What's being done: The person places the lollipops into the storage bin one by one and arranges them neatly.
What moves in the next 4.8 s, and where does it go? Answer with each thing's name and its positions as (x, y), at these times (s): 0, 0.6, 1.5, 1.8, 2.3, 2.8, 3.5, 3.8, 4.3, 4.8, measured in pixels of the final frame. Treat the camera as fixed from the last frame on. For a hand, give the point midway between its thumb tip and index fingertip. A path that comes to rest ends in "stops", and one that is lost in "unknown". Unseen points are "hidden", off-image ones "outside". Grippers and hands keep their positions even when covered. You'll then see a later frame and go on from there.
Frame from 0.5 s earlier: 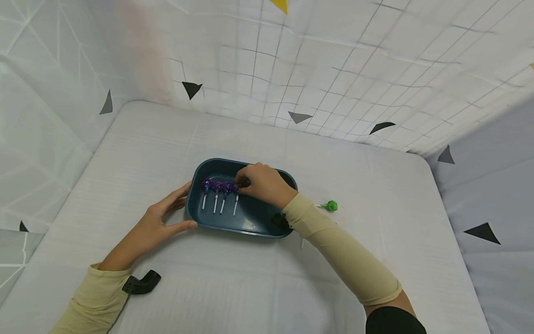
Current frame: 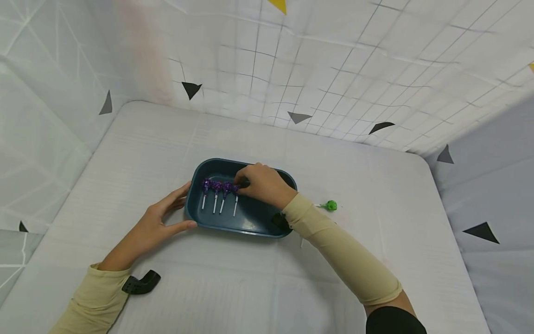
right hand: (241, 189) (244, 185) (265, 177) (272, 178) (285, 184) (297, 192) (312, 206) (317, 213) (321, 219) (323, 223)

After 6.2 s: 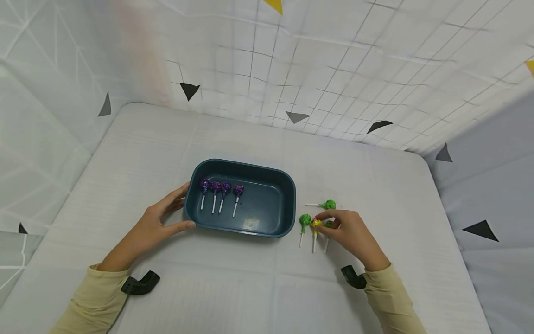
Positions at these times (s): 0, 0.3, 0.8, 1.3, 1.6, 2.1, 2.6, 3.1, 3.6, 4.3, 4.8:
yellow lollipop: (315, 230) (316, 230) (316, 229) (319, 226) (320, 221) (319, 216) (315, 210) (311, 206) (303, 205) (295, 202) (289, 201)
right hand: (322, 226) (322, 226) (322, 225) (326, 222) (326, 218) (325, 212) (321, 207) (317, 203) (309, 201) (300, 198) (294, 196)

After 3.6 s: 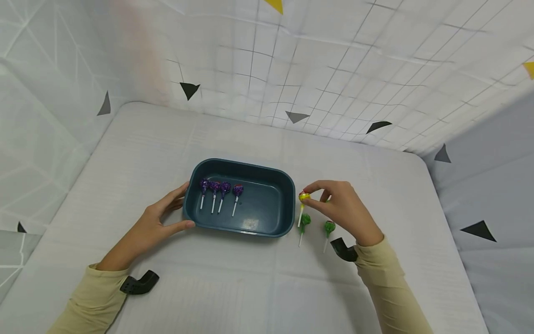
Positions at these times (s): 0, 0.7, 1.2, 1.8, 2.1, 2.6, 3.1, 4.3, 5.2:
yellow lollipop: (303, 204) (294, 202) (288, 200) (281, 199) (276, 197) (271, 196) (263, 195) (249, 193) (246, 195)
right hand: (308, 200) (299, 197) (294, 196) (285, 194) (281, 192) (275, 192) (268, 191) (253, 187) (249, 191)

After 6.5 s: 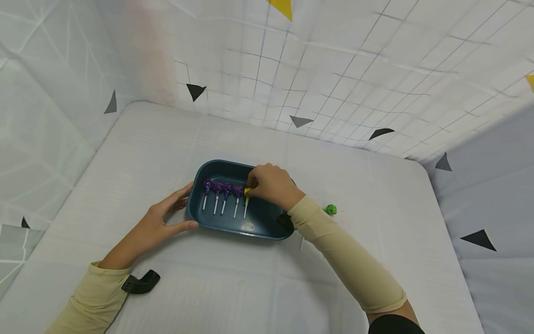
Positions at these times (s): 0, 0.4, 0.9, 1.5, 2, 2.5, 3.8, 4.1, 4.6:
right hand: (252, 193) (253, 192) (252, 193) (255, 189) (265, 185) (275, 187) (295, 197) (298, 199) (307, 206)

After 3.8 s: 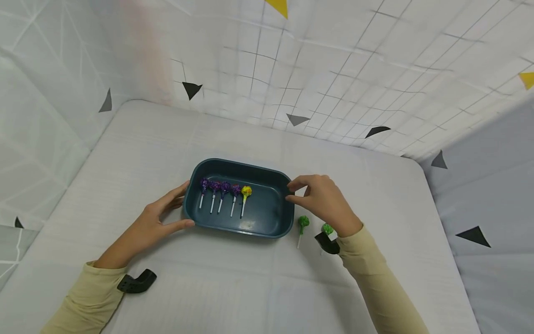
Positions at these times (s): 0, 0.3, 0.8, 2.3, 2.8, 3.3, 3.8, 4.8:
green lollipop: (302, 227) (302, 227) (302, 227) (305, 226) (304, 226) (304, 224) (306, 219) (305, 207)
right hand: (292, 195) (295, 197) (304, 204) (308, 222) (309, 223) (309, 220) (311, 214) (310, 202)

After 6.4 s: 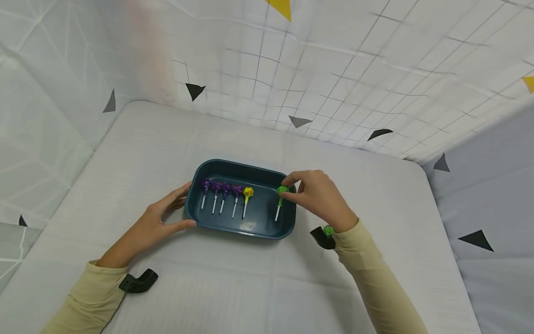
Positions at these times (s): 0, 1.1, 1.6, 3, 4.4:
green lollipop: (280, 199) (260, 199) stops
right hand: (286, 193) (265, 192) stops

